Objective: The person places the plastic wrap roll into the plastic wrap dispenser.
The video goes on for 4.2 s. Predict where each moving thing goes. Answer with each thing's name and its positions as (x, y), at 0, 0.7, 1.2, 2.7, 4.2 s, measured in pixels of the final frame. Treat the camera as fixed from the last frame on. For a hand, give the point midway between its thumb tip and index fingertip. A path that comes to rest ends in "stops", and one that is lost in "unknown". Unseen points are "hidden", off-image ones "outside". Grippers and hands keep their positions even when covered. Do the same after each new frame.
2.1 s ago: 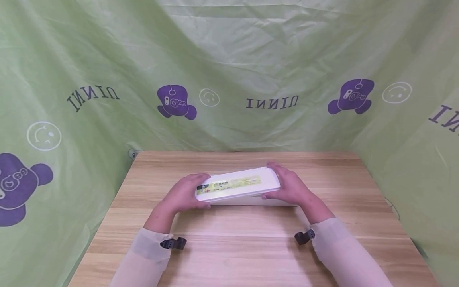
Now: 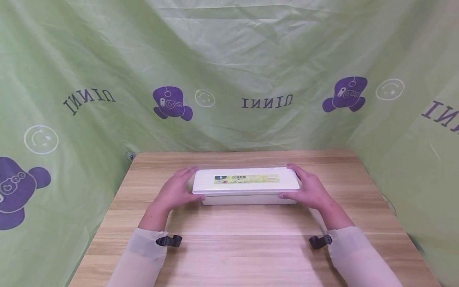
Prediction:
left hand: (200, 183) (203, 185) (203, 186) (205, 184) (209, 189)

